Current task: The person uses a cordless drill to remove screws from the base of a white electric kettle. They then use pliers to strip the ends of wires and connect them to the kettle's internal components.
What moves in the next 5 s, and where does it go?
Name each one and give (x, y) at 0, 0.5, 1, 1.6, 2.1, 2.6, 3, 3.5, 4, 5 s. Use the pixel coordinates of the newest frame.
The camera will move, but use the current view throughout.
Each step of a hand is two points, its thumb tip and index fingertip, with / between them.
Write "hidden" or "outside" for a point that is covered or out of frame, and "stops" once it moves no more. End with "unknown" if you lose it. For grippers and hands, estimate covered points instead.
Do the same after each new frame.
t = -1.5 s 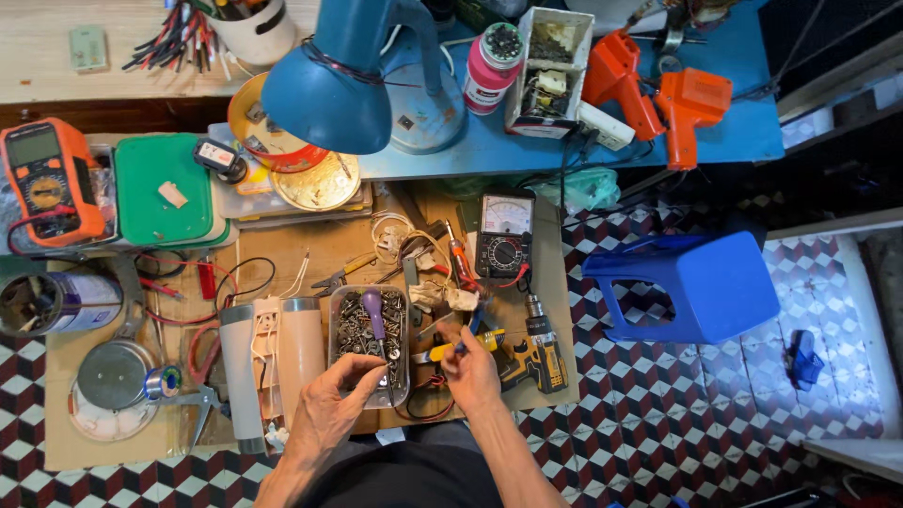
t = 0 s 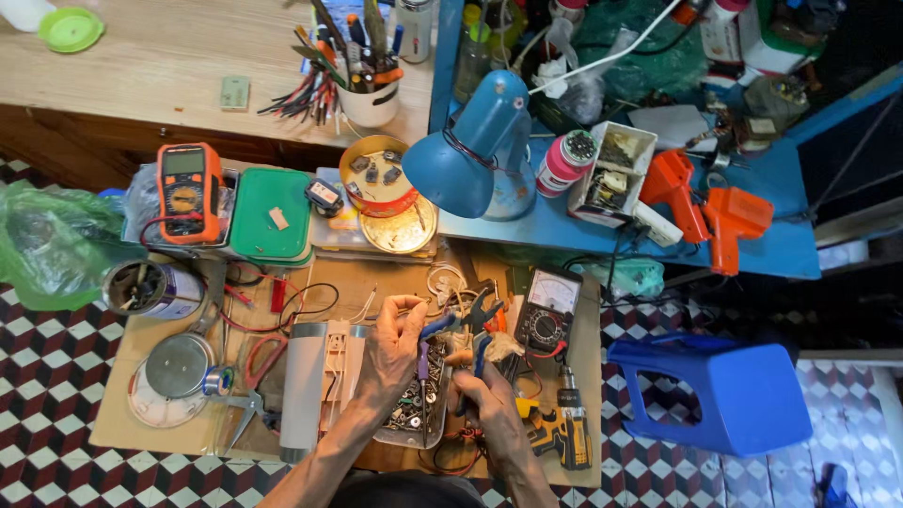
blue-handled pliers: (471, 325) (458, 303) (447, 296) (446, 295) (455, 296) (454, 297) (456, 303) stops
small metal screw: (426, 302) (409, 278) (422, 255) (429, 260) (441, 265) (443, 270) (444, 275) (447, 279) stops
left hand: (422, 309)/(419, 308) (402, 283)/(402, 279) (417, 263)/(420, 259) (424, 268)/(425, 258) (434, 273)/(436, 264) (434, 278)/(437, 268) (438, 285)/(435, 270) (437, 285)/(440, 276) (437, 287)/(439, 278) (438, 292)/(440, 284)
right hand: (464, 377)/(451, 366) (440, 348)/(435, 295) (432, 316)/(438, 328) (431, 313)/(436, 311) (435, 311)/(443, 309) (435, 310)/(446, 281) (437, 316)/(445, 298) stops

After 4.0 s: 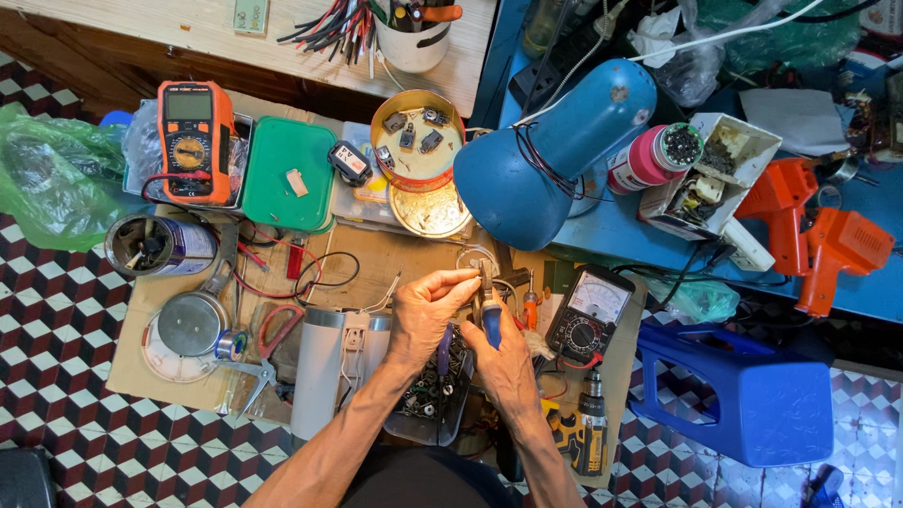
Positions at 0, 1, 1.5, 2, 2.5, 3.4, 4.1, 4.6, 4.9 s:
blue-handled pliers: (490, 308) (489, 310) (488, 309) (488, 310) (488, 309) (460, 356) (445, 374) (445, 373) (436, 360)
left hand: (471, 286)/(474, 272) (472, 291)/(475, 279) (472, 290)/(475, 277) (470, 290)/(474, 277) (471, 290)/(474, 277) (482, 381)/(479, 368) (460, 386)/(456, 392) (457, 387)/(455, 402) (444, 368)/(462, 379)
right hand: (467, 324)/(485, 288) (467, 325)/(482, 290) (465, 325)/(484, 284) (465, 326)/(481, 290) (462, 326)/(477, 334) (443, 361)/(451, 365) (432, 381)/(440, 387) (433, 385)/(442, 389) (419, 371)/(436, 372)

